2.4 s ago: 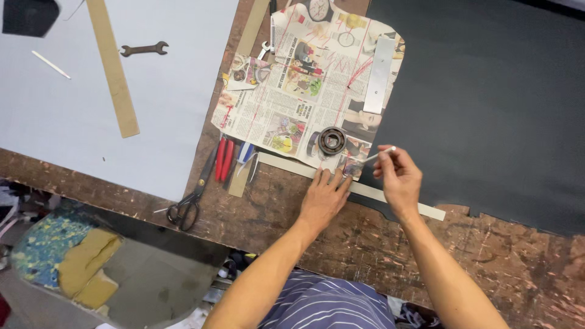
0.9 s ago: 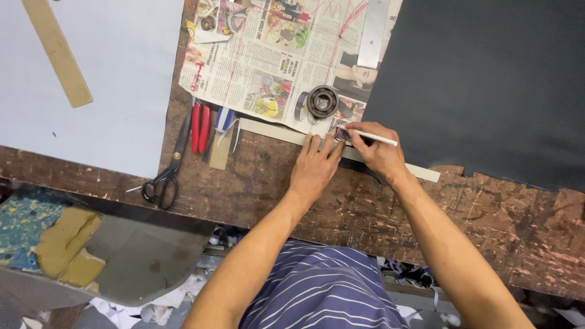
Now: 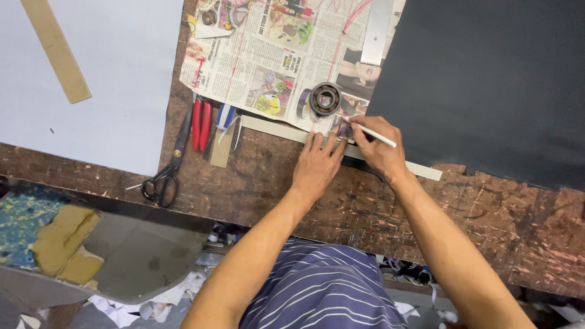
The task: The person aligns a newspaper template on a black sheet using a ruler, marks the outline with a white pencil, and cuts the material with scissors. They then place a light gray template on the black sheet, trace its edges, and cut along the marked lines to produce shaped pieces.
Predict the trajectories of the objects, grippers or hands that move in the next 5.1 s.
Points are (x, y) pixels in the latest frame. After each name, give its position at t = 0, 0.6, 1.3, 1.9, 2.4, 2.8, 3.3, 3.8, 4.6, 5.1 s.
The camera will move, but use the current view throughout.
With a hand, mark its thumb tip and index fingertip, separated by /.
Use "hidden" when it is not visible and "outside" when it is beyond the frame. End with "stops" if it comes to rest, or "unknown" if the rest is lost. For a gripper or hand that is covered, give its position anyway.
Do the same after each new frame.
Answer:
white pencil: (371, 133) (373, 134) (368, 138) (378, 161) (383, 229) (486, 241) (348, 191) (320, 174) (326, 178) (332, 150)
long cream ruler strip: (347, 150) (347, 150) (347, 150) (345, 150) (355, 213) (458, 197) (456, 203) stops
newspaper template: (289, 51) (289, 51) (289, 51) (289, 51) (289, 51) (303, 49) (303, 32) (284, 34) (281, 36) (281, 39)
left hand: (339, 159)/(343, 137) (337, 160)/(342, 137) (338, 161)/(343, 136) (328, 157)/(339, 128) (328, 148)/(334, 130) (329, 134)/(328, 129) (317, 114)/(315, 112) (310, 114)/(311, 111) stops
right hand: (354, 125)/(353, 116) (353, 129)/(352, 121) (349, 137)/(349, 130) (362, 159)/(366, 142) (373, 226)/(375, 216) (475, 232)/(483, 226) (353, 178)/(358, 165) (323, 158)/(332, 149) (323, 159)/(331, 150) (331, 132)/(340, 121)

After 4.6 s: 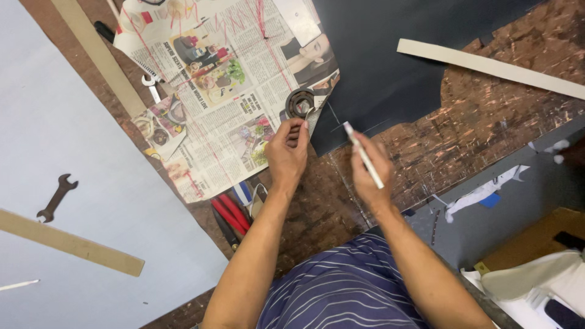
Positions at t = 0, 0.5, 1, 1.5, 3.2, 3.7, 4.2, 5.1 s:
white pencil: (364, 155) (349, 132) (346, 132) (415, 115) outside stops
left hand: (305, 124)/(304, 121) (305, 124)/(302, 121) (305, 126)/(304, 122) (309, 114)/(305, 115) (361, 110)/(351, 84) (364, 111)/(346, 73) (360, 115)/(344, 76) (355, 121)/(343, 82)
right hand: (350, 149)/(349, 136) (338, 125)/(337, 109) (337, 126)/(336, 111) (409, 102)/(409, 85) unknown

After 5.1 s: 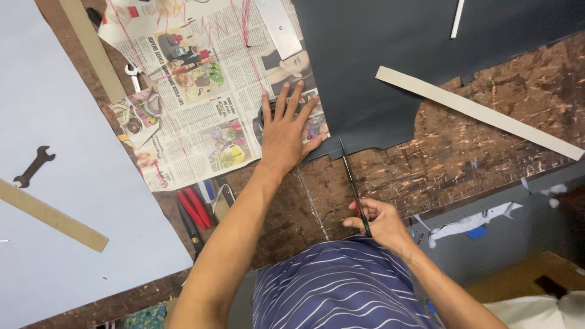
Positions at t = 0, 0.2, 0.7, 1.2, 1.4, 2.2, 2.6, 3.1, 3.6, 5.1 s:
scissors with red and black handles: (356, 192) (355, 192) (353, 183) (347, 168) (346, 165) (336, 131) (330, 111) (325, 85) (317, 51) (311, 17)
left hand: (325, 139)/(317, 99) (326, 138)/(317, 98) (325, 140)/(317, 98) (324, 140)/(316, 97) (324, 140)/(316, 96) (325, 140)/(316, 94) (323, 140)/(314, 94) (325, 138)/(313, 94) (321, 131)/(312, 88) outside
right hand: (346, 223)/(351, 211) (344, 222)/(349, 211) (342, 213)/(348, 205) (336, 198)/(341, 190) (334, 194)/(341, 187) (326, 162)/(332, 156) (319, 139)/(326, 136) (313, 111)/(319, 109) (305, 82)/(311, 82) (299, 48)/(306, 49)

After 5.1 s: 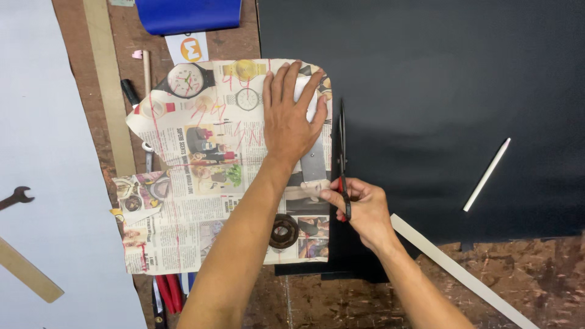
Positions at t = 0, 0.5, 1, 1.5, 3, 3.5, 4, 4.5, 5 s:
scissors with red and black handles: (344, 166) (348, 149) (359, 136) (373, 118) (363, 61) (344, 54) (352, 48) (423, 269) (398, 296)
right hand: (324, 194)/(329, 190) (332, 177)/(336, 174) (348, 167)/(352, 163) (372, 151)/(374, 146) (390, 91)/(386, 77) (379, 80)/(374, 64) (383, 76)/(374, 63) (442, 306)/(434, 287) (417, 323)/(410, 290)

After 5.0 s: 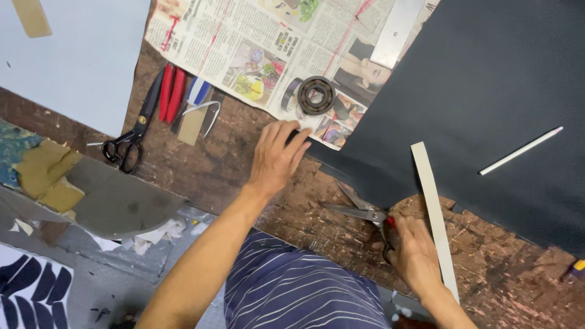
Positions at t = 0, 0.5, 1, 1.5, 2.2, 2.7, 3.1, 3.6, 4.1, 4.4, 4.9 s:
newspaper template: (292, 41) (292, 41) (292, 41) (292, 41) (292, 41) (292, 41) (292, 41) (292, 41) (292, 41) (292, 41) (300, 8)
round metal ball bearing: (315, 95) (315, 95) (315, 95) (315, 95) (315, 95) (315, 95) (315, 95) (315, 95) (310, 102) (279, 178) (274, 185)
flat rectangular metal plate: (398, 29) (398, 29) (398, 29) (398, 29) (398, 29) (398, 29) (398, 29) (398, 29) outside outside (484, 69)
scissors with red and black handles: (377, 218) (362, 227) (366, 234) (393, 249) (359, 198) (352, 193) (354, 193) (369, 229) stops
left hand: (306, 146)/(308, 130) (311, 154)/(305, 139) (326, 167)/(316, 161) (331, 168)/(334, 168) (327, 171)/(330, 169) (327, 171)/(331, 169) (327, 175)/(331, 171) (317, 140)/(319, 111) (309, 126)/(326, 92) (278, 197)/(298, 171) (276, 116)/(291, 93)
right hand: (381, 245)/(392, 216) (379, 223)/(390, 205) (381, 258)/(389, 218) (406, 276)/(402, 240) (392, 228)/(387, 209) (391, 226)/(385, 210) (390, 225)/(388, 210) (394, 239)/(391, 204) (382, 24)/(420, 20) (381, 20)/(422, 15) (483, 69)/(483, 71)

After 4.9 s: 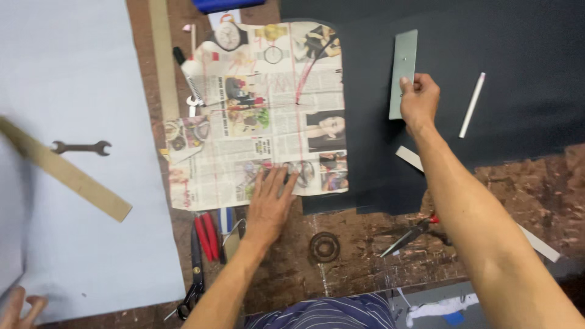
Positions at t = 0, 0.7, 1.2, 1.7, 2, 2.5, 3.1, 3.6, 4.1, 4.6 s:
white pencil: (473, 105) (472, 110) (358, 201) (362, 219) (352, 229) (341, 233) (352, 234) (360, 232) (371, 222) (389, 220)
newspaper template: (261, 119) (240, 83) (238, 107) (221, 109) stops
flat rectangular metal plate: (403, 75) (416, 86) stops
cut black piece with light gray back: (351, 155) (351, 155) (351, 155) (351, 155) (351, 155) (351, 155) (351, 155) (351, 155) (351, 155) (317, 149)
left hand: (292, 196)/(292, 174) (203, 128)/(198, 124) (299, 210)/(300, 184) (314, 215)/(318, 173) (316, 217)/(320, 173) (315, 221)/(320, 173) (317, 222)/(321, 173) (316, 222)/(320, 173) (317, 222)/(320, 172) (316, 201)/(321, 173)
right hand: (402, 76)/(403, 76) (468, 120)/(468, 100) (348, 189)/(345, 183) (342, 207)/(342, 197) (333, 218)/(332, 208) (326, 219)/(325, 211) (336, 218)/(335, 212) (343, 217)/(342, 211) (353, 213)/(352, 207) (370, 201)/(370, 191)

